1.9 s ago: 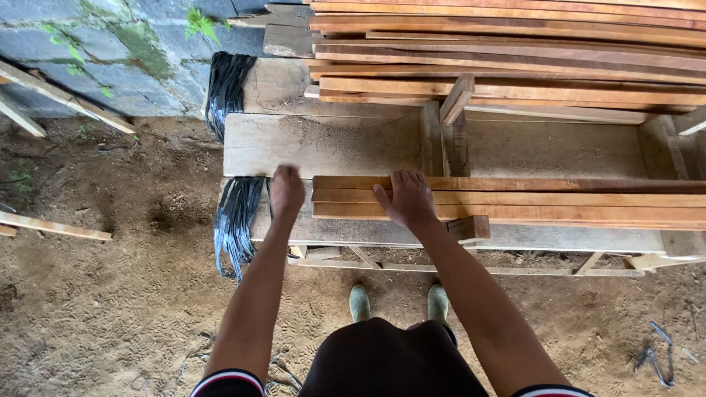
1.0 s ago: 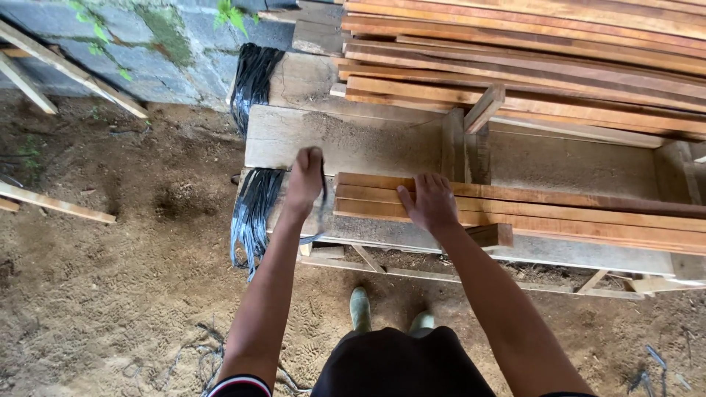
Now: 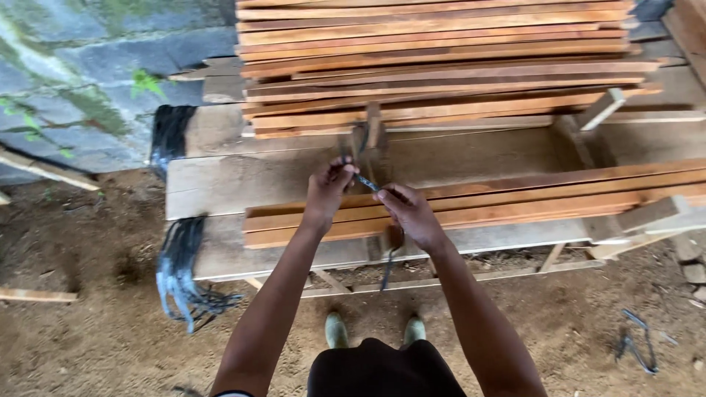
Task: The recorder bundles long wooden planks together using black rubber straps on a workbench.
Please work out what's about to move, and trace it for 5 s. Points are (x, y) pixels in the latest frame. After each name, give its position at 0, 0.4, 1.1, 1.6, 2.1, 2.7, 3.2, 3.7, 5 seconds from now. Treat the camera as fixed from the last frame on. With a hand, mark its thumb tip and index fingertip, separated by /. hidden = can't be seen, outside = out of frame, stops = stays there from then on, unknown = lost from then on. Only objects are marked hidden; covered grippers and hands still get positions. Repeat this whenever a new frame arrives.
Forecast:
black rubber strap: (371, 185) (426, 186) (463, 172) (475, 169) (459, 170) (458, 174) (458, 174) (433, 183) (424, 187)
bundle of long wooden planks: (485, 204) (485, 204) (485, 204) (485, 204) (484, 205) (487, 203) (489, 201) (496, 196) (506, 192)
left hand: (348, 167)/(349, 159) (374, 165)/(375, 165) (427, 163)/(426, 161) (424, 163)/(423, 163) (446, 187)/(430, 190) (441, 189)/(431, 195) (428, 186)/(424, 196) (430, 181)/(424, 191) (407, 238)/(413, 229)
right hand: (380, 193)/(378, 199) (478, 205)/(471, 207) (460, 176)/(453, 176) (469, 182)/(467, 166) (454, 170)/(453, 176) (453, 175)/(455, 183) (453, 176)/(452, 180) (429, 181)/(432, 186) (432, 184)/(432, 190)

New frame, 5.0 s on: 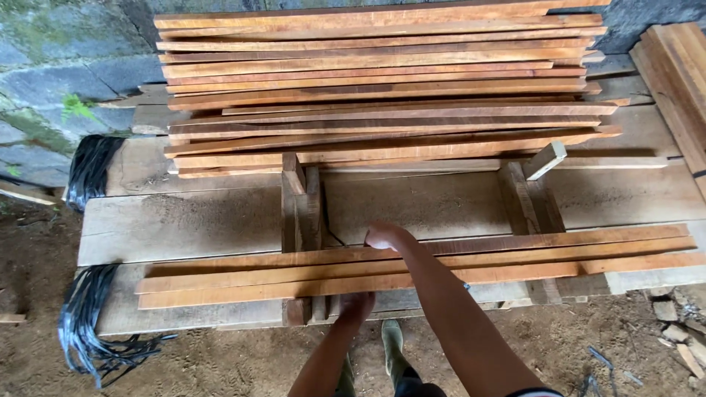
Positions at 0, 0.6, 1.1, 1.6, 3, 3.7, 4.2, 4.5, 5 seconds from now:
black rubber strap: (362, 244) (366, 242) (369, 286) (357, 291) (344, 266) (337, 252) (340, 252) (337, 255) (347, 263)
left hand: (356, 283)/(364, 274) (354, 314)/(365, 293) (356, 310)/(364, 303) (350, 319)/(358, 308) (339, 234)/(338, 229) (338, 240)/(338, 242) (341, 232)/(340, 233) (339, 235)/(337, 234) (343, 238)/(344, 256)
right hand: (374, 238)/(377, 242) (366, 243)/(363, 241) (354, 266)/(350, 263) (352, 264)/(349, 259) (369, 220)/(359, 224) (350, 222)/(346, 223) (351, 225)/(351, 220) (347, 233)/(345, 230) (347, 238)/(348, 244)

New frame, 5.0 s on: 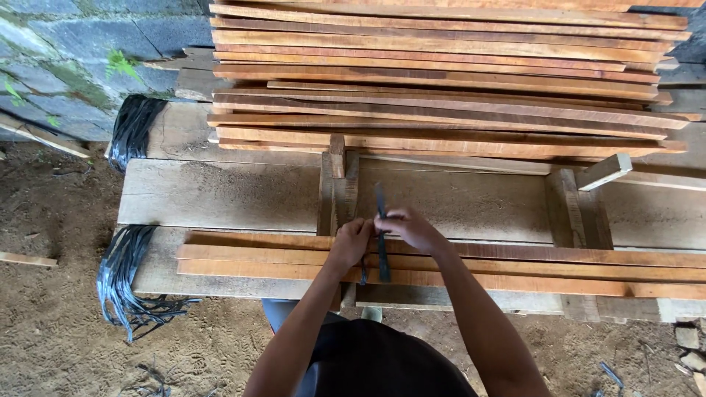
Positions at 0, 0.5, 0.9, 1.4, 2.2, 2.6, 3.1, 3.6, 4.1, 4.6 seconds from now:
left hand: (370, 220)/(369, 238) (361, 206)/(366, 210) (365, 215)/(371, 217) (374, 216)/(371, 213) (366, 214)/(368, 222) (363, 211)/(363, 215) (370, 216)/(367, 216) (365, 215)/(362, 220) (361, 214)/(362, 214) (358, 214)/(361, 215)
right hand: (377, 220)/(377, 227) (377, 224)/(371, 219) (379, 218)/(386, 222) (372, 211)/(373, 210) (381, 204)/(381, 205) (379, 223)/(379, 222) (373, 209)/(374, 213) (382, 198)/(385, 201) (376, 222)/(377, 221) (372, 203)/(377, 211)

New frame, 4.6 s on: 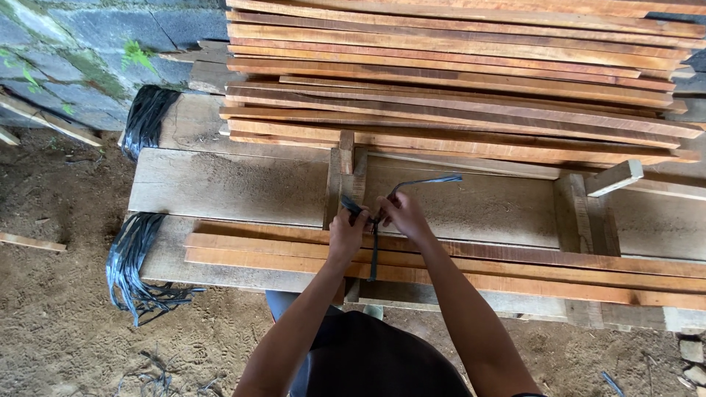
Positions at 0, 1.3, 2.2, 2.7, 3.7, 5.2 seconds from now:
black rubber strap: (375, 232) (375, 246) stops
left hand: (364, 210)/(366, 212) (366, 237)/(372, 247) (369, 227)/(375, 242) (366, 234)/(374, 245) (364, 233)/(369, 250) (364, 229)/(370, 243)
right hand: (378, 200)/(383, 208) (377, 204)/(377, 210) (387, 204)/(386, 211) (371, 223)/(374, 225) (378, 195)/(376, 210) (372, 210)/(372, 213)

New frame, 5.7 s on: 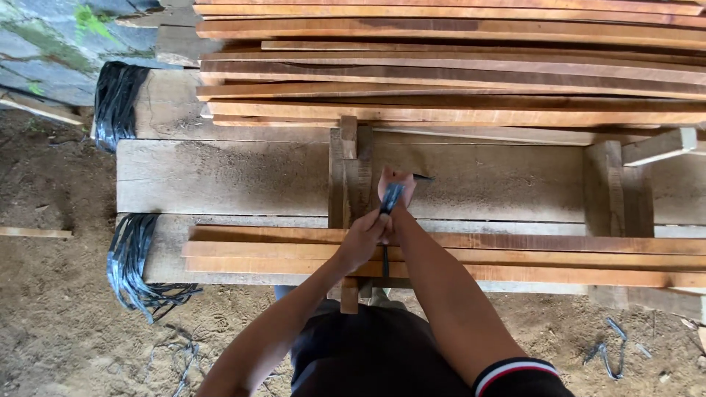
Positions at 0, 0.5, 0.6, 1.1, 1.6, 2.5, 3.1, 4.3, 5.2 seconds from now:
bundle of long wooden planks: (472, 256) (475, 245) (474, 250) (472, 249) (471, 248) (473, 252) (481, 267) stops
left hand: (385, 211)/(391, 229) (382, 210)/(390, 231) (383, 211)/(390, 231) (379, 201)/(387, 217) (380, 211)/(386, 231) (391, 208)/(393, 206) (374, 192)/(383, 201) (378, 212)/(378, 215) (395, 232)/(379, 226)
right hand: (391, 167)/(391, 185) (394, 166)/(394, 185) (391, 169)/(390, 189) (397, 167)/(390, 177) (391, 163)/(388, 183) (424, 174)/(423, 190) (396, 252)/(390, 238) (392, 250)/(387, 234) (384, 204)/(375, 209)

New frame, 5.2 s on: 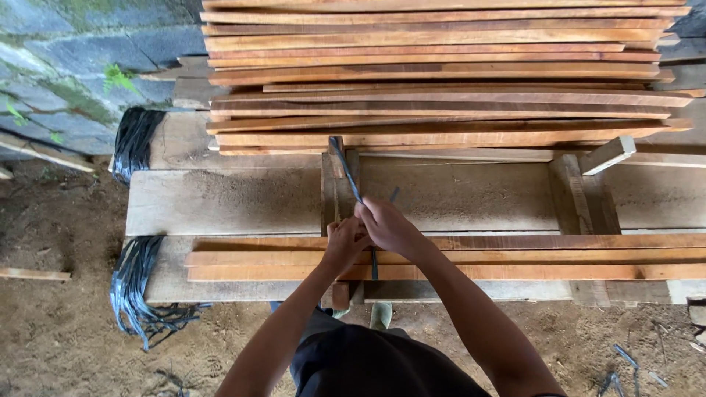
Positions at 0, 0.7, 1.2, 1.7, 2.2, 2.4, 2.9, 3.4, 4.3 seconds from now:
left hand: (378, 238)/(365, 234) (374, 230)/(367, 231) (372, 233)/(366, 229) (370, 233)/(365, 231) (371, 239)/(364, 234) (368, 239)/(360, 237) (366, 239)/(350, 241) (366, 239)/(349, 242) (363, 237)/(356, 235)
right hand: (364, 207)/(357, 214) (374, 229)/(374, 215) (374, 233)/(364, 224) (372, 232)/(369, 231) (372, 239)/(370, 235) (372, 239)/(368, 235) (368, 238)/(370, 238) (368, 236)/(372, 239) (364, 225)/(384, 239)

